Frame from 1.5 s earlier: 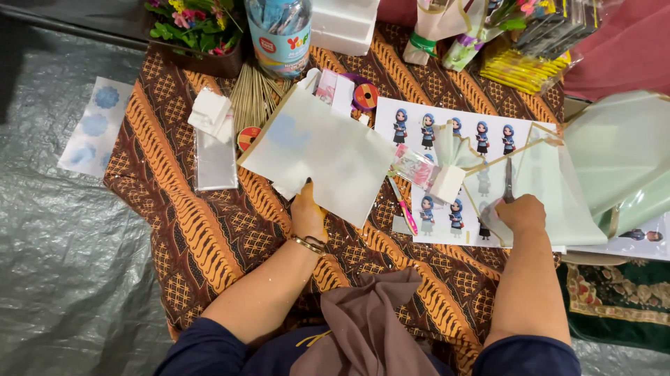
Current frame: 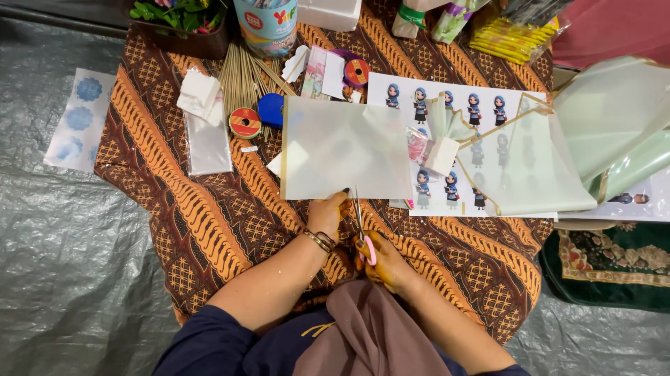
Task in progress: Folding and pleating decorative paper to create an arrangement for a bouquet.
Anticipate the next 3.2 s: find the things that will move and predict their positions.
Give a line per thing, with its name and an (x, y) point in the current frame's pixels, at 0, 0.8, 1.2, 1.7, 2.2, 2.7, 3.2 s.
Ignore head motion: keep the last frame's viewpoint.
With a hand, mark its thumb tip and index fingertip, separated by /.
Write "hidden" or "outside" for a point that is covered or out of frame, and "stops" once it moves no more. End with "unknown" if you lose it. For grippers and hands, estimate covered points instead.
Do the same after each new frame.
translucent gold-edged paper sheet: (345, 148) (348, 154) (347, 155) (342, 157) stops
pink-handled scissors: (361, 230) (365, 222) (364, 222) (361, 216) (358, 212) (354, 210) (354, 201)
right hand: (357, 238)/(358, 249) (358, 229)/(360, 239) (356, 234)/(358, 239) (355, 227)/(358, 233) (352, 223)/(355, 230) (347, 221)/(349, 227) (346, 211)/(349, 220)

